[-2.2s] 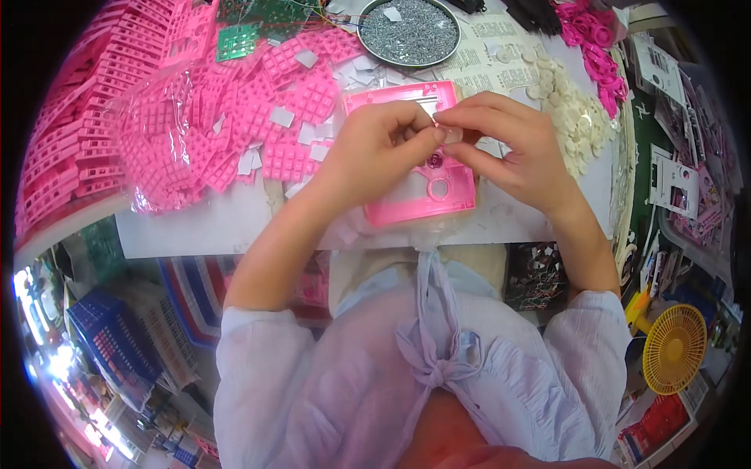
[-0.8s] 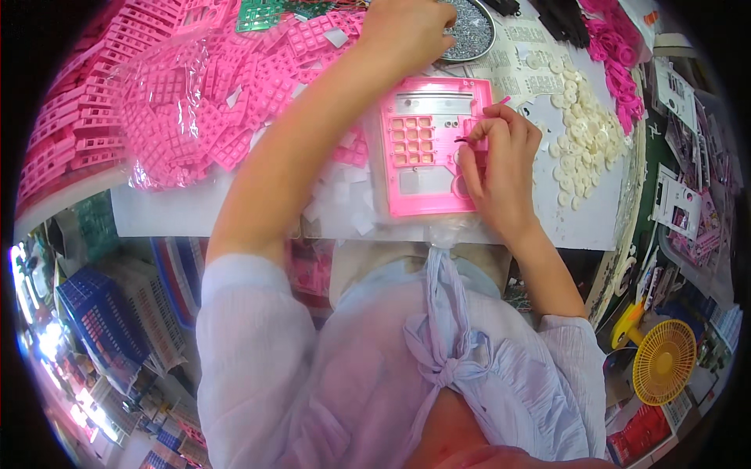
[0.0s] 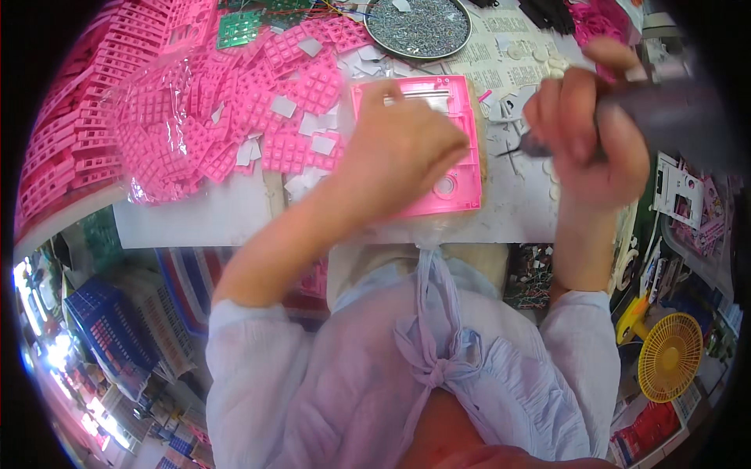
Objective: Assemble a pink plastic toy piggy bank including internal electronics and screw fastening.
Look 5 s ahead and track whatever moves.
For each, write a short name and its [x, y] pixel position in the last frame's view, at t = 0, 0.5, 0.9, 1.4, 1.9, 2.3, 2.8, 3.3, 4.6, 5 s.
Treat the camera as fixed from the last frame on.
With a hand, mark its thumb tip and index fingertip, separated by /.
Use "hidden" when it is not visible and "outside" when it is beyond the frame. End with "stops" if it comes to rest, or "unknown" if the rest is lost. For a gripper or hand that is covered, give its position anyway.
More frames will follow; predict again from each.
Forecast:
gray electric screwdriver: [651, 123] [621, 181] [564, 148] [629, 113] [649, 43] stops
pink button keypad: [319, 88] [319, 88] [319, 88] [320, 85] [320, 81] [410, 199] [391, 145] hidden hidden [387, 150]
brown-backed circuit board with wires: hidden hidden hidden hidden hidden hidden hidden [234, 26] [341, 128] [379, 90]
left hand: [455, 143]/[455, 137] [450, 177]/[445, 159] [438, 190]/[437, 172] [391, 134]/[387, 110] [324, 106]/[315, 90] [366, 214]/[384, 205] [380, 195]/[386, 168] [253, 28]/[248, 20] [292, 129]/[252, 77] [268, 129]/[267, 113]
right hand: [636, 121]/[589, 37] [574, 207]/[553, 124] [466, 153]/[474, 132] [570, 114]/[541, 58] [621, 78]/[631, 37] [407, 181]/[387, 162] [402, 131]/[403, 107] [389, 230]/[378, 134] [382, 75]/[382, 91] [431, 53]/[410, 66]

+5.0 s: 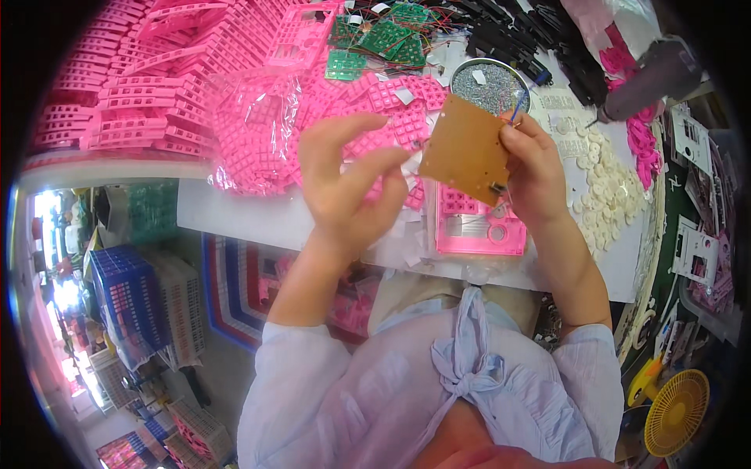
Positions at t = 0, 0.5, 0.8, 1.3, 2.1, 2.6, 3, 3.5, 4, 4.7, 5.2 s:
brown-backed circuit board with wires: [467, 149] [430, 194] [462, 136] [429, 168] [406, 161] [400, 164] [413, 168] [385, 150] [401, 174] [433, 199] [474, 255]
left hand: [386, 157]/[393, 145] [405, 185]/[406, 171] [403, 213]/[414, 189] [409, 171]/[427, 148] [387, 168]/[399, 153] [378, 172]/[393, 155] [394, 174]/[409, 156] [374, 161]/[374, 136] [382, 187]/[384, 148] [417, 205]/[430, 173] [441, 249]/[449, 237]
right hand: [505, 128]/[489, 135] [471, 145]/[466, 160] [486, 117]/[478, 130] [470, 158]/[460, 165] [530, 183]/[535, 173] [483, 159]/[483, 170] [559, 160]/[550, 159] [456, 249]/[455, 250] [573, 212]/[573, 178] [491, 202]/[463, 187] [529, 298]/[520, 299]

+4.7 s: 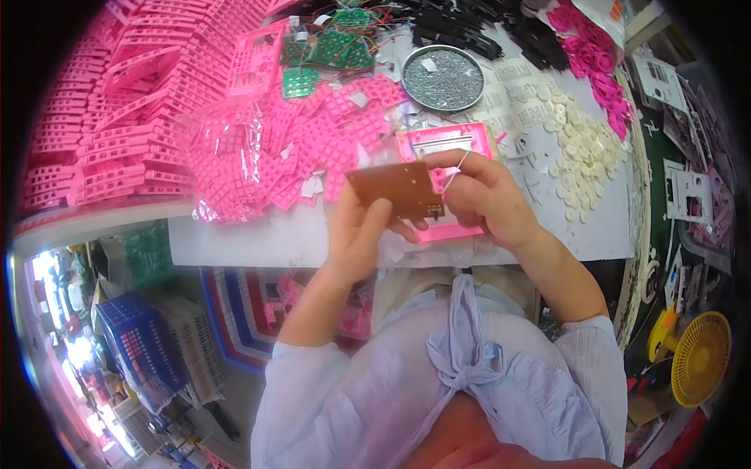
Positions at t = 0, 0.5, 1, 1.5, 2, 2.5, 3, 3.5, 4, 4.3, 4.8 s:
gray electric screwdriver: [607, 50] [607, 50] [607, 50] [607, 50] [607, 50] [607, 50] [552, 31] [576, 124] [580, 158] [560, 127] [518, 117]
brown-backed circuit board with wires: [395, 190] [452, 238] [456, 234] [437, 179] [433, 175] stops
left hand: [383, 200]/[391, 167] [420, 238]/[425, 226] [443, 271]/[446, 242] [406, 272]/[404, 230] [444, 234]/[432, 195] [442, 86]/[436, 81] [439, 62]/[429, 64] [442, 198]/[444, 192] [450, 207]/[453, 199] [422, 181]/[422, 178] [441, 199]/[430, 202]
right hand: [454, 181]/[425, 174] [520, 272]/[511, 274] [472, 240]/[446, 211] [441, 173]/[423, 150] [447, 210]/[442, 179] [645, 36]/[654, 23] [505, 39]/[507, 24] [548, 140]/[525, 98] [536, 177]/[519, 139] [499, 130]/[493, 117] [434, 145]/[445, 138]

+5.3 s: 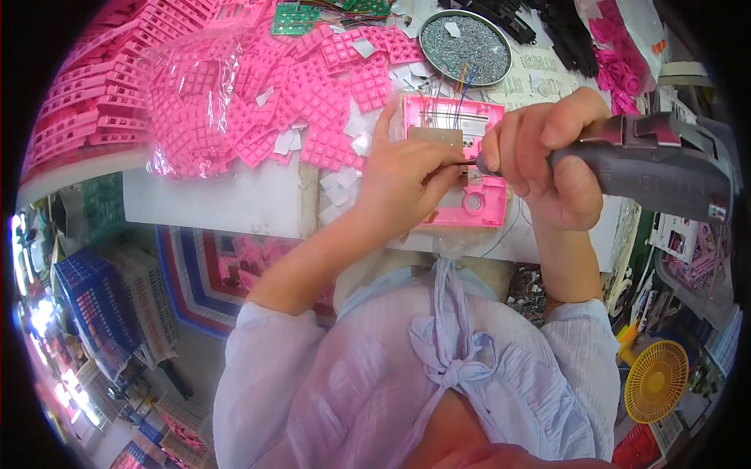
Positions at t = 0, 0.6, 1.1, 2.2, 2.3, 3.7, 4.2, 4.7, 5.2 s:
gray electric screwdriver: [628, 168] [613, 148] [568, 173] [600, 161] [600, 161] [603, 47] stops
left hand: [452, 173]/[454, 168] [460, 66]/[454, 60] [464, 36]/[453, 39] [427, 177]/[415, 171] [428, 177]/[415, 170] [427, 183]/[426, 178] [418, 175]/[415, 166] [428, 182]/[425, 174] [423, 180]/[429, 175]
right hand: [577, 171]/[552, 130] [536, 146]/[534, 113] [461, 181]/[469, 158] [515, 164]/[487, 126] [510, 163]/[484, 127] [442, 194]/[425, 160] [445, 167]/[441, 156] [442, 170]/[441, 162] [448, 177]/[447, 169]

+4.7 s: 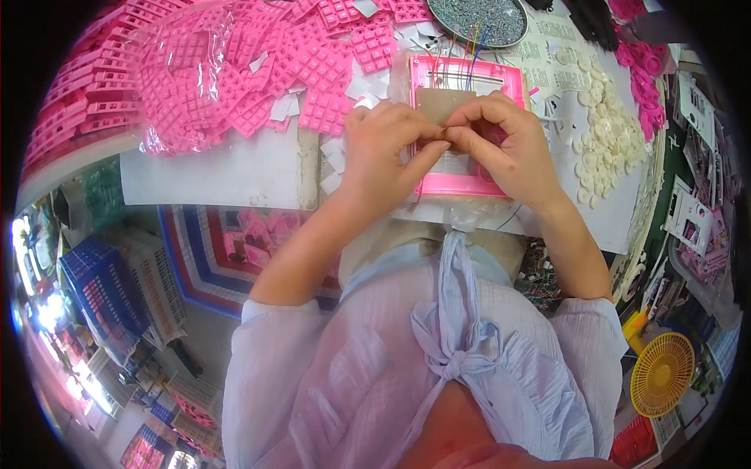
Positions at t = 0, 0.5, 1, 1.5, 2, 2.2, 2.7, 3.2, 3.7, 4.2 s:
left hand: [438, 148]/[436, 138] [433, 145]/[439, 140] [436, 147]/[431, 145] [439, 148]/[443, 142] [430, 142]/[433, 137] [434, 138]/[440, 130] [436, 158]/[439, 147] [373, 98]/[356, 86] [386, 161]/[380, 170] [442, 151]/[443, 142]
right hand: [454, 134]/[453, 125] [460, 142]/[459, 134] [462, 138]/[460, 129] [460, 150]/[462, 136] [451, 157]/[453, 145] [452, 169]/[450, 156] [454, 177]/[452, 161] [471, 193]/[456, 170] [449, 197]/[442, 161] [465, 195]/[458, 163]

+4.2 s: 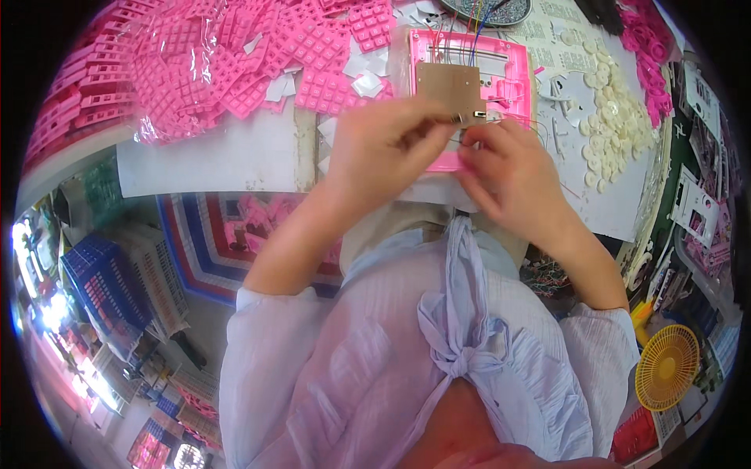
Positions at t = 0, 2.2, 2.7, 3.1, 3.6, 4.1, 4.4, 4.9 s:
left hand: [444, 127]/[445, 119] [431, 28]/[426, 23] [438, 44]/[446, 31] [454, 59]/[457, 52] [469, 79]/[471, 72] [476, 83]/[479, 71] [473, 69]/[467, 60] [475, 71]/[469, 65]
right hand: [469, 174]/[461, 141] [462, 72]/[466, 62] [479, 36]/[459, 10] [495, 65]/[497, 63] [493, 120]/[499, 113] [505, 106]/[510, 97] [502, 91]/[507, 87] [509, 108]/[499, 93]

